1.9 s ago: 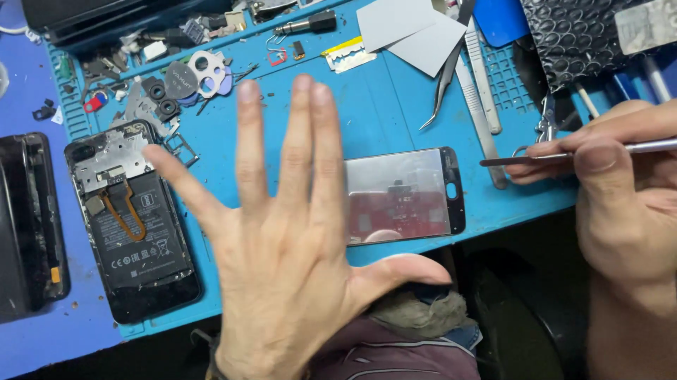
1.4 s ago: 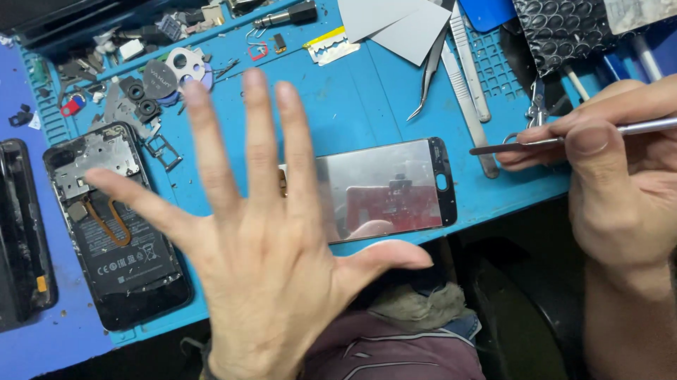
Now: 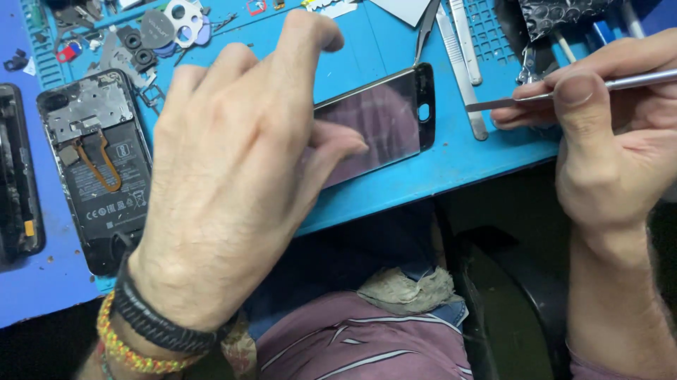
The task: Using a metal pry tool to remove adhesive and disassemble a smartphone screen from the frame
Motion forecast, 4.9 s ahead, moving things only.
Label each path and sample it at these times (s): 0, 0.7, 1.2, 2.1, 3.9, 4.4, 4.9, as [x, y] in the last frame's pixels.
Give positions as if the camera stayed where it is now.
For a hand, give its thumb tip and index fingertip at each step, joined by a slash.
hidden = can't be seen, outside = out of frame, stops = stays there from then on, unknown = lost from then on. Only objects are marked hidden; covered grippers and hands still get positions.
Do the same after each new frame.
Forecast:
smartphone screen panel with flex cable: [354, 127] [267, 78] [282, 210] [291, 222] [293, 150] [313, 174] [290, 159]
metal pry tool with flat blade: [587, 90] [574, 92] [555, 96] [554, 98] hidden hidden [526, 129]
left hand: [349, 136]/[322, 52] [297, 127]/[268, 103] [251, 248]/[214, 124] [311, 242]/[324, 200] [332, 164]/[334, 129] [366, 169]/[355, 140] [330, 169]/[338, 142]
right hand: [571, 74]/[557, 74] [568, 77]/[558, 75] [565, 82]/[548, 77] [582, 86]/[559, 84] unknown

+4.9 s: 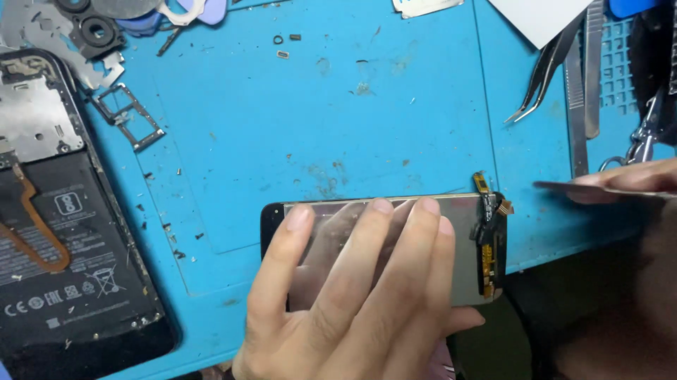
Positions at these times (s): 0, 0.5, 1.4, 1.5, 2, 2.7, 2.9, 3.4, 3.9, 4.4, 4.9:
smartphone screen panel with flex cable: [383, 255] [388, 259] [395, 255] [394, 255] [387, 263] [396, 269] [395, 272] [389, 279] [388, 286] [393, 283] [382, 278]
metal pry tool with flat blade: [624, 192] [636, 188] [620, 186] [622, 186] [621, 189] [632, 187] [652, 187] [646, 185] [619, 228] [574, 231] [557, 241]
left hand: [489, 318]/[446, 226] [542, 313]/[534, 231] [512, 250]/[497, 255] [511, 245]/[494, 257] [515, 286]/[501, 217] [550, 343]/[511, 237] [547, 357]/[512, 244] outside/[500, 243] [508, 287]/[499, 234] [532, 300]/[505, 233] [488, 253]/[494, 225]
right hand: [561, 322]/[608, 185] outside/[633, 158] [647, 174]/[580, 172] [648, 170]/[577, 174] [657, 167]/[595, 167] [661, 175]/[623, 156] [644, 175]/[621, 160] [646, 174]/[617, 162] [567, 204]/[598, 214] [576, 213]/[562, 225] [571, 245]/[592, 247]

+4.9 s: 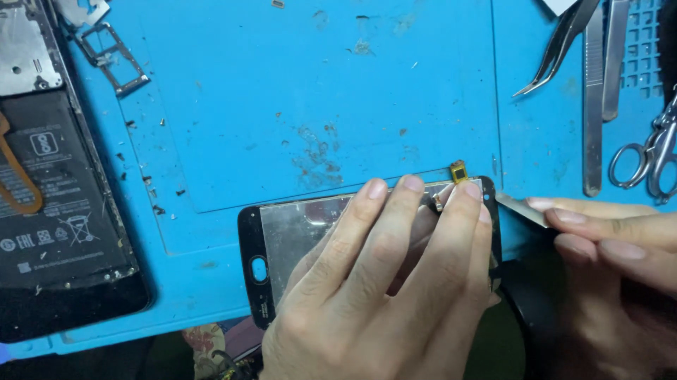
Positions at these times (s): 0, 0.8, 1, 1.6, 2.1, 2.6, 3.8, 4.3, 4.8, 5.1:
smartphone screen panel with flex cable: [368, 251] [371, 253] [387, 277] [305, 193] [302, 190] stops
metal pry tool with flat blade: [561, 232] [569, 238] [605, 225] [644, 237] [583, 219] [540, 199] [533, 200] [540, 203] [533, 199] [533, 206]
left hand: [482, 231]/[491, 201] [487, 250]/[495, 210] [486, 274]/[495, 208] [446, 182]/[425, 136] [481, 301]/[424, 144] [398, 164]/[412, 116] [381, 181]/[395, 130] [383, 185]/[396, 133] [389, 186]/[400, 133] [389, 187]/[400, 133]
right hand: [575, 238]/[598, 240] [574, 246]/[611, 252] [639, 232]/[670, 243] [616, 217]/[665, 229] [604, 217]/[624, 218] [581, 247]/[546, 188] [534, 234]/[563, 218] [550, 229]/[516, 176] [536, 239]/[520, 175] [526, 211]/[513, 172]

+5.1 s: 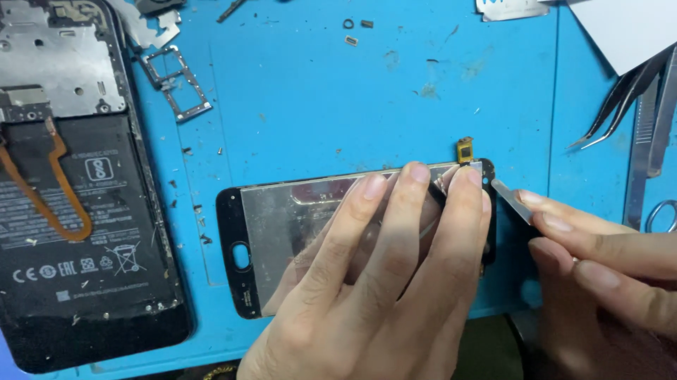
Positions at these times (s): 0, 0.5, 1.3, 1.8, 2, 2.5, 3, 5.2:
metal pry tool with flat blade: [566, 253] [568, 250] [566, 245] [567, 245] [573, 252] [577, 258] [582, 258] [586, 265]
left hand: [456, 247]/[462, 187] [464, 254]/[470, 190] [472, 258]/[473, 190] [465, 244]/[474, 186] [473, 244]/[474, 185] [472, 254]/[478, 184] [469, 244]/[476, 190] [468, 245]/[476, 182]
right hand: [559, 258]/[546, 216] [559, 267]/[541, 218] [542, 237]/[530, 201] [557, 254]/[534, 203] [577, 265]/[533, 214] [540, 232]/[538, 198] [558, 267]/[534, 211] [534, 253]/[530, 216]

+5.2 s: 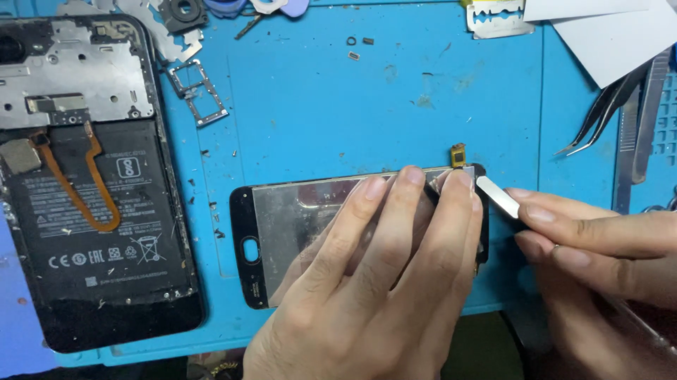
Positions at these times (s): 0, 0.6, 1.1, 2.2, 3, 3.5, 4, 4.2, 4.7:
left hand: [461, 241]/[469, 185] [458, 252]/[466, 193] [471, 248]/[464, 201] [469, 244]/[469, 191] [477, 245]/[469, 205] [478, 245]/[467, 208] [479, 243]/[470, 206] [479, 239]/[469, 205] [480, 248]/[469, 208]
right hand: [528, 255]/[524, 220] [520, 268]/[530, 239] [535, 265]/[537, 226] [565, 279]/[528, 221] [565, 268]/[523, 222] [556, 269]/[532, 223] [559, 266]/[523, 221] [564, 272]/[524, 228] [552, 275]/[524, 218]

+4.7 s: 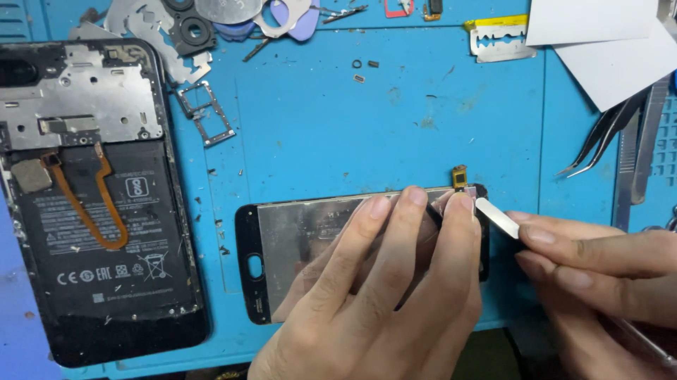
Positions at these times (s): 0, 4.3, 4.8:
left hand: [483, 269]/[472, 227] [463, 281]/[480, 210] [468, 280]/[480, 215]

